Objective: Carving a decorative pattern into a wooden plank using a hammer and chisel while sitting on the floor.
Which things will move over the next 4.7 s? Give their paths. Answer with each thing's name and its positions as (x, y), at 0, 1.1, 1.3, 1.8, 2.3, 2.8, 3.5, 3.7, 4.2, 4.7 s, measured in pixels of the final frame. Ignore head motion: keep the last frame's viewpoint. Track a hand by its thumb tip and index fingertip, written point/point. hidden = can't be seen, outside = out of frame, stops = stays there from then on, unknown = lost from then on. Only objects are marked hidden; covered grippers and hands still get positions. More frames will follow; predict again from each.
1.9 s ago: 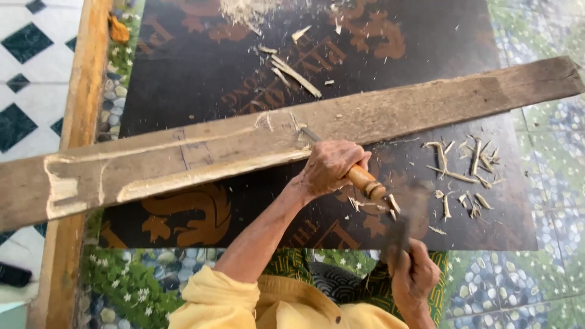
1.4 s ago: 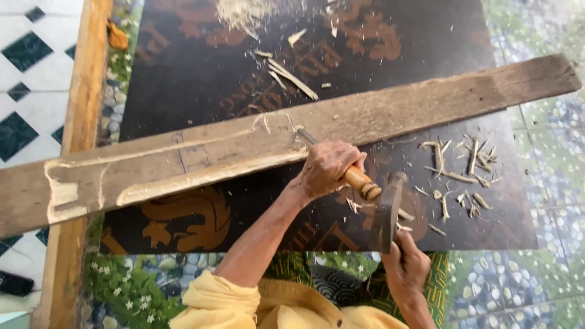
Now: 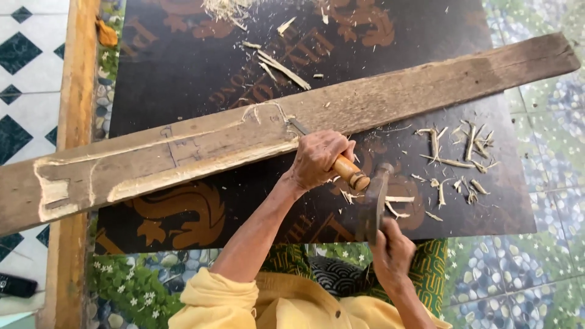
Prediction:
wooden-handled chisel: (333, 157) (336, 160) (336, 155) (263, 59) (299, 96) (302, 110) (282, 81) (280, 80) (273, 80) (262, 79)
claw hammer with black grip: (378, 224) (394, 214) (397, 210) (391, 207) stops
long carved wooden plank: (283, 129) (283, 129) (283, 129) (283, 129) (287, 125) (292, 150) (286, 152) stops
left hand: (355, 147)/(347, 156) (353, 153)/(349, 160) (362, 151)/(350, 155) (282, 40)/(279, 50) (311, 103)/(309, 90) (317, 109)/(315, 110) (287, 62)/(292, 62) (288, 60)/(290, 61) (256, 68)/(278, 55) (251, 66)/(256, 49)
right hand: (378, 229)/(373, 233) (390, 219)/(380, 222) (392, 213)/(383, 218) (386, 213)/(377, 217) (389, 213)/(378, 217) (391, 212)/(378, 216) (388, 212)/(379, 216) stops

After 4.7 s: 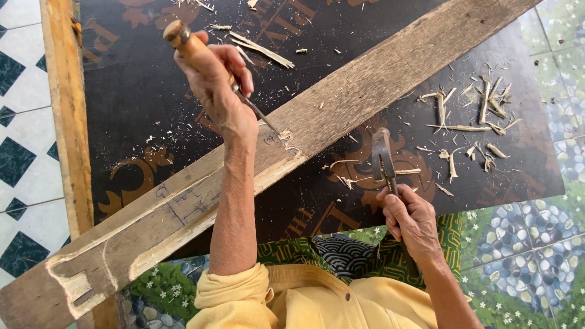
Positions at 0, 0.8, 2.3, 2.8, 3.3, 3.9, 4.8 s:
wooden-handled chisel: (221, 75) (225, 70) (238, 75) (239, 70) (237, 72) (229, 74) (225, 76)
claw hammer with black grip: (392, 189) (392, 190) outside hidden hidden (352, 63) (353, 65)
left hand: (202, 63)/(209, 39) (222, 55)/(204, 33) (246, 56)/(233, 37) (249, 53)/(232, 34) (241, 55)/(229, 37) (220, 51)/(215, 39) (218, 56)/(211, 43)
right hand: (388, 196)/(379, 200) (386, 197)/(379, 200) outside unknown

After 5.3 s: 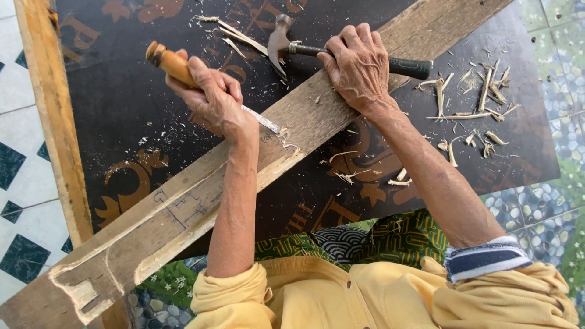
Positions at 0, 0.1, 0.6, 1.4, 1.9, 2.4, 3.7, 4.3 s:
wooden-handled chisel: (208, 88) (210, 86) (212, 80) (271, 50) (277, 50) (279, 54) (279, 78) (289, 86)
claw hammer with black grip: (346, 58) (344, 59) (347, 59) (349, 59) (347, 61) (350, 61) (348, 60) outside
long carved wooden plank: (271, 142) (270, 143) (271, 144) (272, 144) (272, 145) (274, 144) (271, 147) (271, 155)
left hand: (194, 69)/(184, 56) (196, 65)/(187, 51) (200, 63)/(193, 45) (280, 39)/(272, 14) (292, 40)/(293, 14) (279, 48)/(296, 26) (305, 68)/(299, 69) (317, 82)/(309, 76)
right hand: (318, 53)/(333, 49) (318, 52)/(333, 48) (318, 55)/(333, 50) (318, 54)/(334, 48) (317, 55)/(332, 51) (319, 55)/(334, 49) (320, 51)/(335, 51) outside

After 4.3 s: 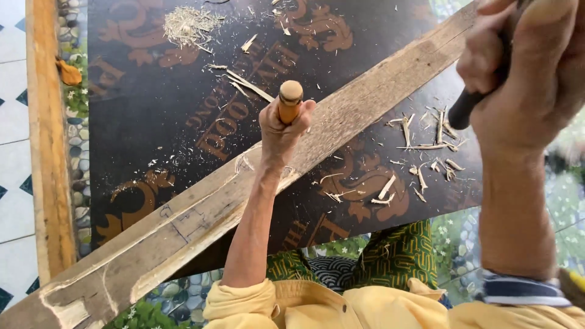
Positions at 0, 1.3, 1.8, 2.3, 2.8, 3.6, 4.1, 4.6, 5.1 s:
wooden-handled chisel: (288, 114) (282, 94) (302, 90) (305, 95) (308, 103) (280, 91) (242, 98) (242, 100) (244, 105)
claw hammer with black grip: (503, 55) (350, 103) (352, 103) (464, 34) (399, 85) (360, 106) (353, 106) stops
left hand: (310, 111)/(303, 107) (301, 91)/(299, 90) (326, 84)/(316, 90) (329, 94)/(318, 93) (326, 100)/(318, 98) (294, 85)/(292, 85) (244, 76)/(246, 90) (244, 85)/(236, 79) (250, 96)/(239, 86)
right hand: (513, 15)/(500, 22) (335, 95)/(341, 93) (329, 96)/(341, 89) (448, 45)/(444, 24) (393, 84)/(387, 75) (338, 94)/(344, 91) (330, 97)/(336, 93) stops

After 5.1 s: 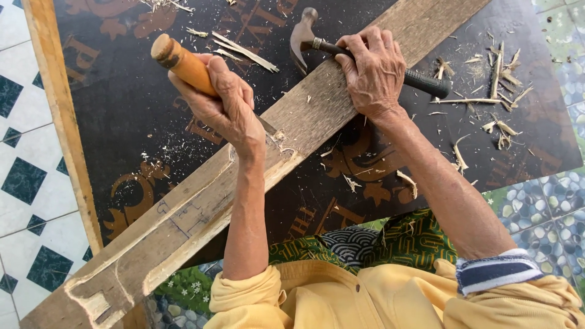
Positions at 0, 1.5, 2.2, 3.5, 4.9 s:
wooden-handled chisel: (214, 84) (225, 76) (242, 83) (357, 154) (340, 160)
claw hammer with black grip: (366, 63) (377, 42) outside (354, 60) (344, 62)
left hand: (218, 71)/(204, 59) (234, 63)/(228, 49) (258, 72)/(252, 64) (381, 158)/(377, 148) (237, 83)/(246, 93)
right hand: (336, 52)/(343, 42) (340, 31)/(345, 25) outside (322, 60)/(322, 51) (353, 171)/(336, 154)

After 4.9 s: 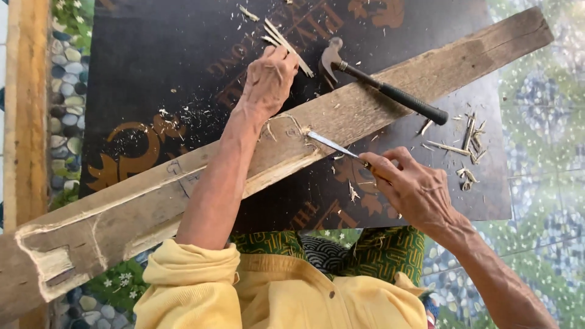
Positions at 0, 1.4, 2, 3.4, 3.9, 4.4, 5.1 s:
wooden-handled chisel: (367, 163) (369, 165) (360, 148) (350, 174) (366, 151) (366, 165) (355, 170)
left hand: (295, 69)/(287, 82) (304, 81)/(302, 78) (306, 82)/(305, 81) (308, 78)/(307, 80) (304, 78)/(301, 80) (307, 79)/(302, 82) (312, 78)/(302, 82)
right hand: (376, 174)/(365, 157) (375, 173)/(363, 152) (370, 153)/(353, 138) (355, 183)/(349, 163) (378, 160)/(355, 142) (369, 173)/(358, 154) (355, 181)/(349, 160)

